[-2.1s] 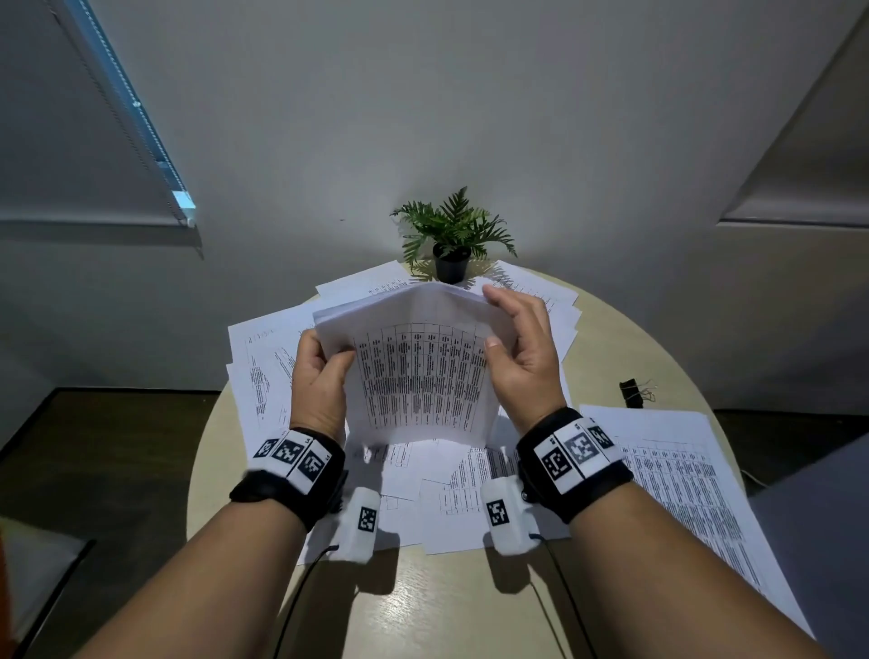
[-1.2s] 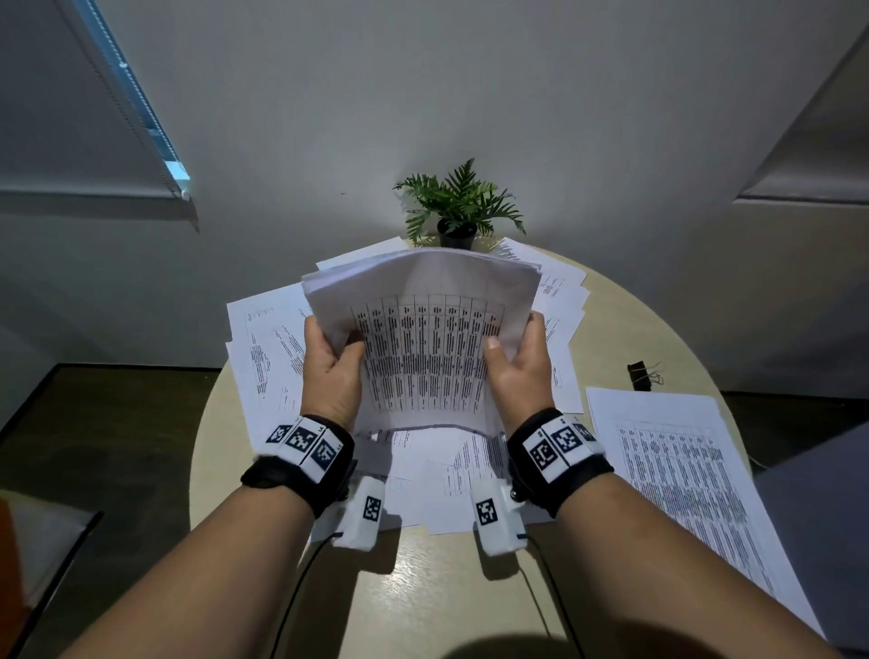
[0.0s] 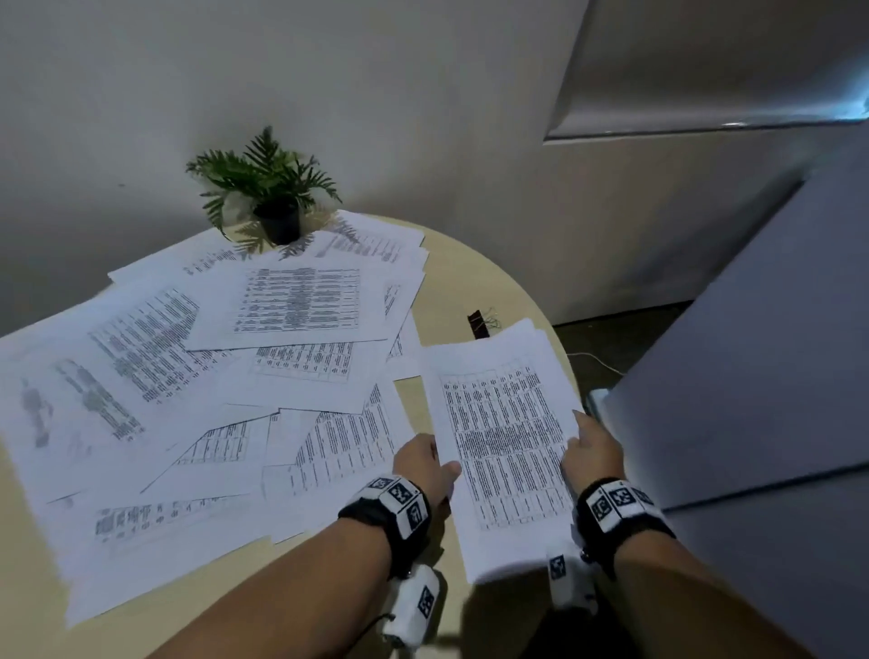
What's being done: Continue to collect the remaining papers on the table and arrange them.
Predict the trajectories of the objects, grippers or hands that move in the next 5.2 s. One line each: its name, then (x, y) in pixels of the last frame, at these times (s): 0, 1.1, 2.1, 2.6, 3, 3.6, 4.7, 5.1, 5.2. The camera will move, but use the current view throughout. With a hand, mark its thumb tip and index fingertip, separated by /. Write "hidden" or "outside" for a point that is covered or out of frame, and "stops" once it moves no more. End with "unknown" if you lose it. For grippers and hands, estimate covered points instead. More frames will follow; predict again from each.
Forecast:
stack of printed papers: (502, 443) (485, 419) stops
stack of printed papers: (292, 306) (275, 310) (220, 380) (227, 444) (239, 440) (206, 437) (219, 443) (180, 431) (173, 433)
loose printed sheets: (367, 247) (367, 247) (248, 261) (226, 307) (189, 310) stops
left hand: (457, 455)/(441, 450) (154, 409)/(108, 402) (129, 492)/(79, 453) (139, 467)/(136, 439) (174, 470)/(168, 414) (119, 448)/(115, 470) (106, 541)/(104, 542) (103, 508)/(93, 525) (103, 513)/(93, 529)
right hand: (581, 443)/(572, 414) (359, 356)/(377, 334) (338, 401)/(335, 362) (351, 410)/(374, 386) (356, 430)/(374, 403) (334, 367)/(336, 377) (347, 371)/(349, 372) (319, 330)/(315, 326) (304, 321)/(300, 323)

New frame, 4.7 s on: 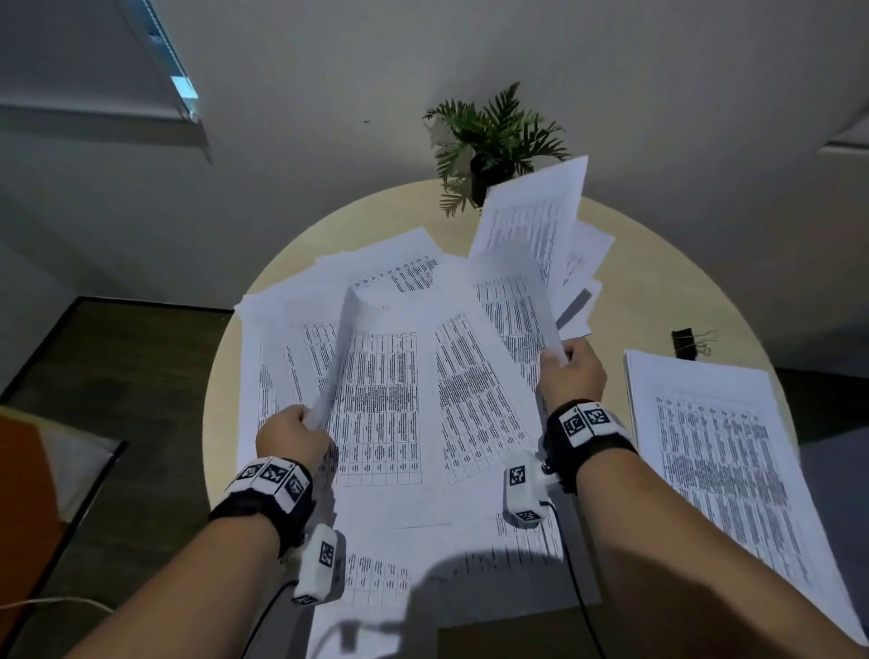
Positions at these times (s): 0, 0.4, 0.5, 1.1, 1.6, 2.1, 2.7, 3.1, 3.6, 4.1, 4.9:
stack of printed papers: (434, 387) (426, 367) (425, 368) (419, 408) (402, 411) (378, 414) (361, 414) (364, 386) (387, 348) (402, 410) (399, 421)
left hand: (317, 434)/(316, 435) (329, 409)/(320, 420) (329, 413)/(319, 423) (309, 437)/(277, 428) (307, 446)/(301, 428) (329, 440)/(306, 421) (288, 444)/(296, 416) (287, 425)/(260, 374) (214, 427)/(234, 382) (327, 404)/(326, 415) (346, 442)/(328, 412)
right hand: (550, 354)/(551, 356) (569, 310)/(564, 304) (567, 298)/(563, 299) (525, 400)/(544, 387) (511, 392)/(514, 400) (461, 393)/(454, 392) (461, 341)/(476, 334) (533, 301)/(526, 296) (600, 229)/(582, 205) (502, 332)/(502, 338) (541, 418)/(533, 384)

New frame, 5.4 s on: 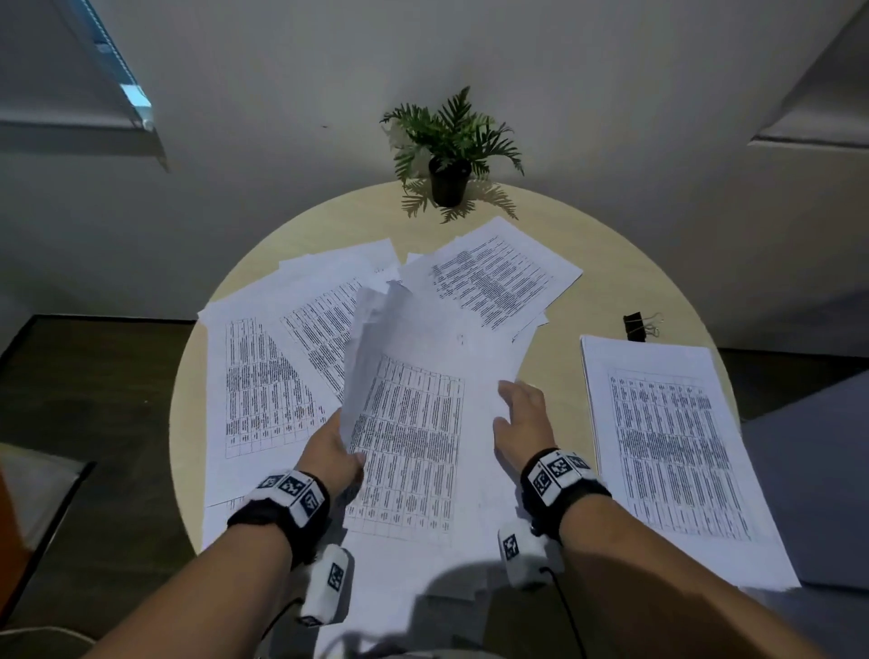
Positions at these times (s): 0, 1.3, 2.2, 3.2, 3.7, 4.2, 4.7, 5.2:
stack of printed papers: (414, 435) (364, 335) (357, 323) (375, 306) (366, 313) (370, 311) (389, 328) (437, 291)
left hand: (366, 451)/(358, 412) (281, 363)/(264, 323) (283, 317)/(262, 284) (302, 295)/(271, 266) (296, 306)/(273, 260) (288, 298)/(270, 261) (317, 348)/(308, 302) (386, 319)/(381, 283)
right hand: (505, 420)/(500, 386) (451, 346)/(454, 279) (437, 231)/(440, 222) (455, 297)/(486, 218) (453, 260)/(447, 202) (437, 315)/(440, 267) (466, 312)/(462, 289) (529, 325)/(527, 327)

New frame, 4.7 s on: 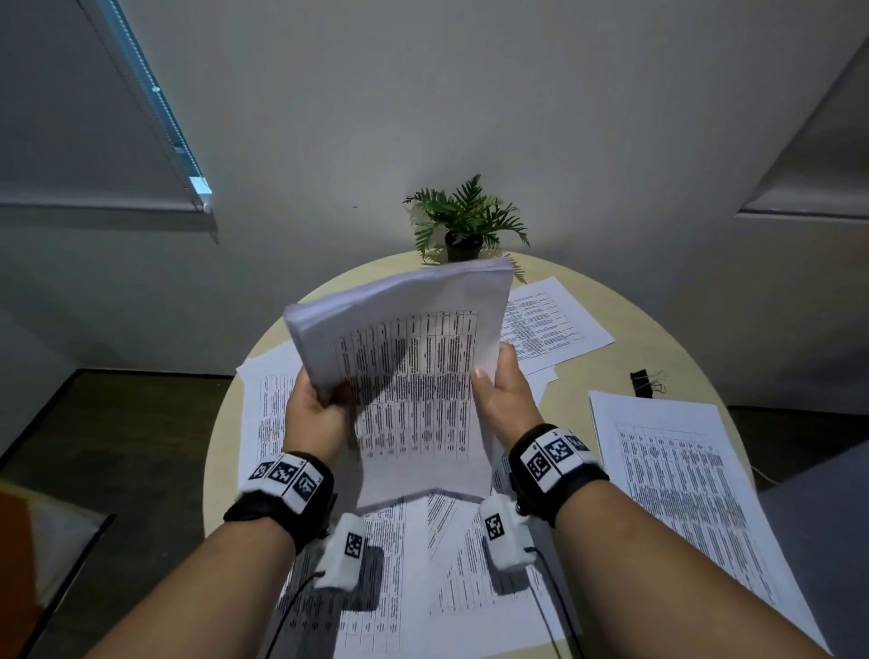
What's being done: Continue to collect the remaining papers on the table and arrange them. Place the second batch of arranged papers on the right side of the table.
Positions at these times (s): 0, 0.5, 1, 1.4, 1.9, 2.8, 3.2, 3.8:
stack of printed papers: (410, 383) (454, 350) (465, 376) (610, 451) (664, 509) (682, 496) stops
stack of printed papers: hidden (374, 413) (374, 413) (374, 413) (374, 413) (374, 413) (351, 416) (361, 422)
left hand: (347, 401)/(342, 359) (409, 375)/(405, 344) (421, 415)/(418, 397) (573, 461)/(558, 434) (628, 527)/(609, 472) (343, 468)/(313, 436) (292, 481)/(261, 459) (257, 468)/(256, 467)
right hand: (479, 370)/(476, 349) (535, 381)/(534, 383) (543, 437)/(543, 423) (717, 511)/(709, 467) (779, 566)/(775, 535) (502, 442)/(493, 433) (436, 423)/(452, 393) (479, 413)/(488, 402)

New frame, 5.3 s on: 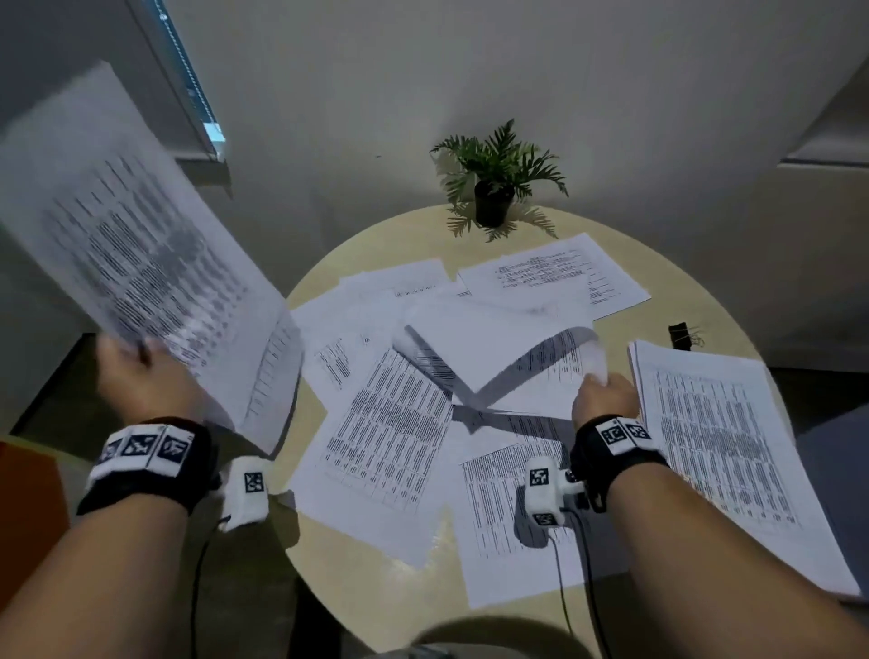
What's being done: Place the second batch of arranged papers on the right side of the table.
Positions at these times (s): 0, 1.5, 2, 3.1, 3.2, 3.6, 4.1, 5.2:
stack of printed papers: (149, 265) (435, 404) (432, 457) (394, 418) (384, 413) (380, 398) (411, 402) (441, 424)
left hand: (152, 335)/(135, 319) (351, 372)/(351, 379) (379, 448)/(354, 424) (334, 429)/(315, 442) (322, 425)/(304, 439) (313, 429)/(295, 442) (326, 460)/(330, 447) (385, 453)/(383, 457)
right hand: (591, 378)/(583, 385) (568, 447)/(563, 451) (508, 443)/(511, 438) (595, 411)/(589, 416) (609, 397)/(602, 399) (598, 295)/(591, 293) (474, 392)/(492, 370) (493, 405)/(490, 379)

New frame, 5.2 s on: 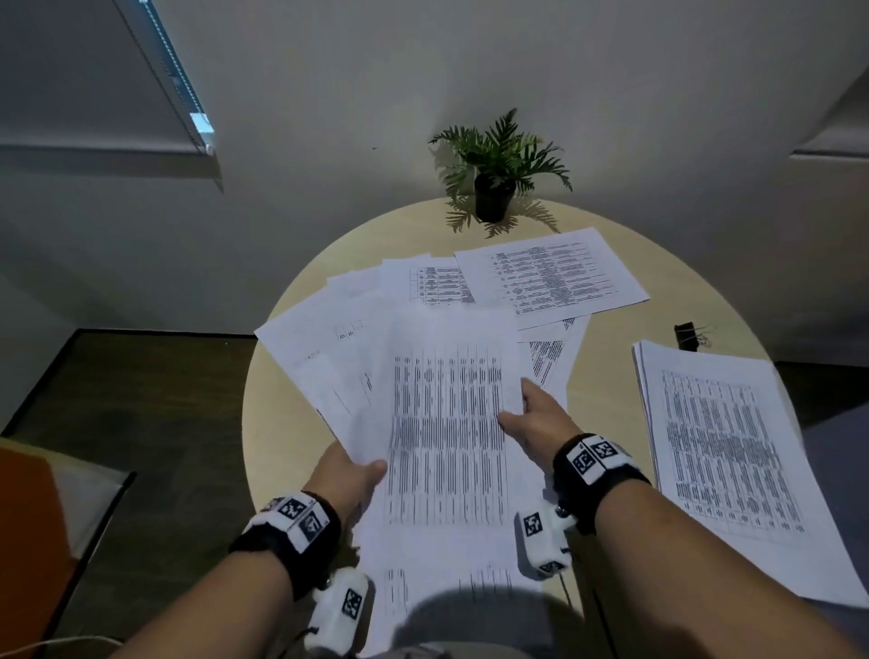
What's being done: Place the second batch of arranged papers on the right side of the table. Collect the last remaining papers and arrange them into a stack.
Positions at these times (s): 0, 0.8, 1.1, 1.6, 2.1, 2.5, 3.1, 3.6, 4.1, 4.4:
stack of printed papers: (441, 435) (424, 320) (425, 320) (421, 329) (421, 335) (429, 313) (605, 397) (745, 466) (743, 466) (762, 443)
left hand: (383, 464)/(380, 468) (353, 356)/(329, 306) (353, 346)/(327, 289) (366, 317)/(343, 284) (355, 316)/(353, 292) (371, 336)/(364, 309) (544, 392)/(535, 331) (672, 469)/(672, 429) (701, 474)/(652, 397) (546, 389)/(510, 351)
right hand: (495, 413)/(492, 384) (497, 342)/(507, 290) (488, 335)/(502, 283) (503, 236)/(497, 225) (502, 288)/(523, 218) (496, 300)/(506, 277) (680, 411)/(668, 398) (839, 506)/(824, 485) (807, 480)/(806, 445) (666, 388)/(654, 365)

